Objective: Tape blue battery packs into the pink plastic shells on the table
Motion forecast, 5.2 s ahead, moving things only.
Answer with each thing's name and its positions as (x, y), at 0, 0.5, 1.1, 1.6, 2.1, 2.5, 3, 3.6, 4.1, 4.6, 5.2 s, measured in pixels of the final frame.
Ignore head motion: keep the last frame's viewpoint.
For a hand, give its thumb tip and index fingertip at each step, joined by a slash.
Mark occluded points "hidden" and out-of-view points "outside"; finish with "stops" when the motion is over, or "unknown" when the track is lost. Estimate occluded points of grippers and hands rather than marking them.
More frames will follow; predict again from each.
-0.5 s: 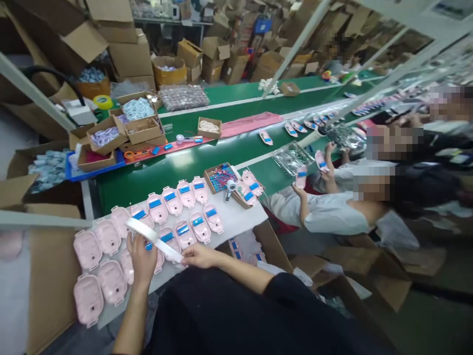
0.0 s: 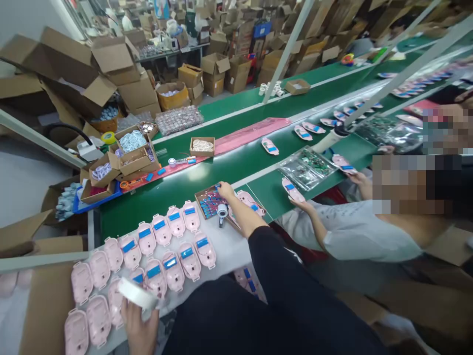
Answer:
white tape roll: (137, 294) (156, 277) (183, 264) (175, 261) (170, 271) outside outside outside (74, 310) (122, 286) (134, 284)
blue battery pack: hidden hidden (202, 257) (190, 251) (186, 249) (138, 278) (111, 304) (111, 302) hidden hidden (117, 298)
left hand: (152, 304)/(148, 290) (163, 288)/(165, 278) (169, 278)/(186, 264) (165, 277)/(179, 264) (170, 287)/(177, 270) outside outside outside (77, 329)/(79, 311) (132, 300)/(126, 291) (142, 299)/(137, 289)
right hand: (219, 189)/(217, 187) (221, 186)/(216, 187) (197, 239)/(188, 241) (187, 263)/(186, 245) (186, 246)/(194, 237) (142, 285)/(149, 276) (122, 301)/(120, 300) (121, 301)/(119, 299) outside (201, 211)/(202, 210) (202, 200)/(201, 201)

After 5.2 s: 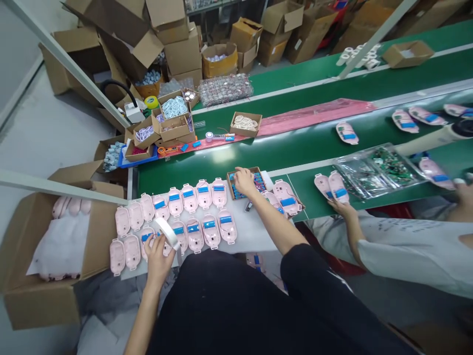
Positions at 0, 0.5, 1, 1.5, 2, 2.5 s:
white tape roll: (166, 233) (176, 238) (179, 247) (182, 252) (168, 270) (92, 296)
blue battery pack: hidden (194, 229) (197, 245) (183, 235) (167, 225) (116, 255)
left hand: (172, 246)/(168, 237) (176, 250)/(180, 240) (175, 261)/(183, 250) (173, 265)/(187, 255) (162, 281)/(169, 269) (99, 305)/(98, 295)
right hand: (236, 177)/(234, 178) (202, 211)/(205, 214) (199, 216)/(202, 224) (187, 233)/(189, 230) (172, 222)/(176, 217) (134, 253)/(130, 252)

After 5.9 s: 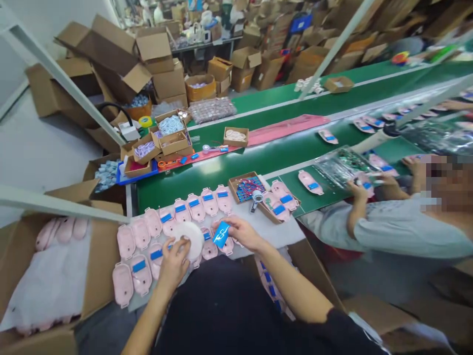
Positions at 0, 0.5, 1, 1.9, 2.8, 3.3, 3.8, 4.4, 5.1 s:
white tape roll: (186, 241) (191, 251) (181, 261) (119, 306) (164, 219) (182, 219) (200, 218) (205, 222) (203, 227)
blue battery pack: (221, 234) (206, 237) (195, 244) (157, 222) (154, 219) stops
left hand: (183, 254)/(191, 243) (182, 267)/(197, 253) (177, 276)/(187, 262) (118, 323)/(123, 305) (172, 230)/(169, 225) unknown
right hand: (226, 230)/(217, 225) (204, 248)/(205, 240) (191, 248)/(190, 241) (156, 222)/(157, 222) unknown

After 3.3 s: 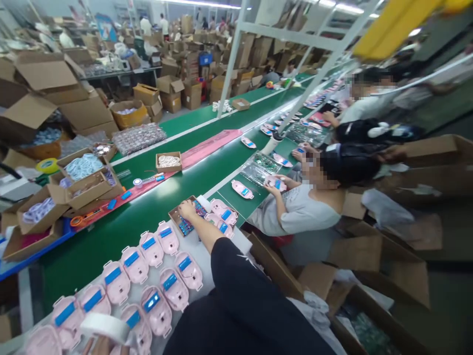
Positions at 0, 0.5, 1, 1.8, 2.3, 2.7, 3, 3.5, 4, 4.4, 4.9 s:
white tape roll: (93, 318) (123, 301) (131, 304) (132, 310) (137, 313) (140, 316) (140, 318) (146, 317) (136, 332) outside outside
blue battery pack: hidden hidden hidden (179, 310) (171, 281) (165, 296) (174, 277) (165, 281) (157, 292) (102, 286) (65, 333)
right hand: (180, 209)/(180, 210) (189, 197)/(186, 199) (178, 205)/(176, 206) (178, 327)/(178, 317) (166, 298)/(161, 280) (163, 317)/(157, 284) (161, 287)/(164, 278) (157, 307)/(153, 278) (148, 316)/(150, 295) (83, 304)/(88, 286) (57, 346)/(55, 343)

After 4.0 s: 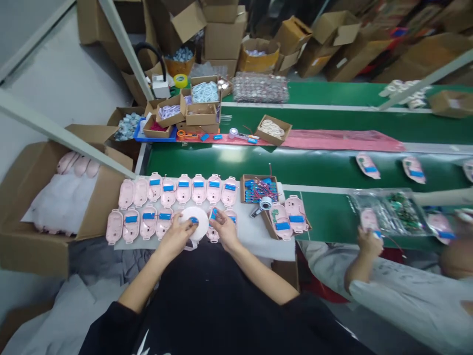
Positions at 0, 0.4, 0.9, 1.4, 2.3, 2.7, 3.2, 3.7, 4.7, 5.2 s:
white tape roll: (194, 222) (122, 239) (82, 267) (81, 254) (84, 253) (79, 251) (127, 194) (172, 210) (192, 224) (178, 231)
blue battery pack: (214, 214) (174, 181) (144, 189) (144, 190) (147, 191) (139, 191) (141, 189) stops
blue battery pack: hidden hidden hidden hidden hidden hidden hidden hidden (232, 194) (180, 209)
left hand: (184, 233)/(199, 225) (128, 254)/(131, 241) (82, 280)/(86, 268) (80, 266)/(84, 256) (82, 264)/(87, 254) (78, 263)/(81, 252) (128, 208)/(128, 199) (174, 225)/(171, 213) (183, 236)/(195, 227) (170, 244)/(183, 233)
right hand: (207, 221)/(209, 211) (170, 182)/(174, 175) (145, 191)/(144, 189) (142, 191)/(146, 191) (146, 192)/(146, 191) (140, 194)/(138, 190) (133, 235)/(133, 237) (246, 183)/(246, 183) (225, 201)/(221, 194) (185, 224)/(185, 215)

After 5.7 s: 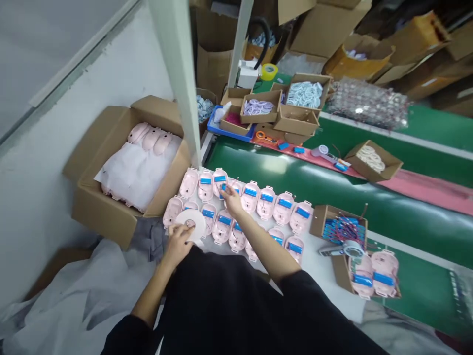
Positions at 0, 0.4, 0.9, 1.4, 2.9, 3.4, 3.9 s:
white tape roll: (190, 225) (155, 230) (165, 227) (163, 227) (290, 237) (306, 241) (320, 245)
blue battery pack: (223, 187) (190, 177) (189, 176) (190, 178) (194, 173) stops
left hand: (190, 236)/(196, 227) (155, 241)/(159, 231) (163, 238)/(168, 228) (160, 237)/(165, 227) (297, 252)/(297, 241) unknown
right hand: (222, 186)/(223, 179) (192, 179)/(191, 176) (192, 179)/(191, 175) (191, 182)/(189, 175) (352, 224)/(344, 218) (378, 221)/(370, 219) (443, 272)/(407, 267)

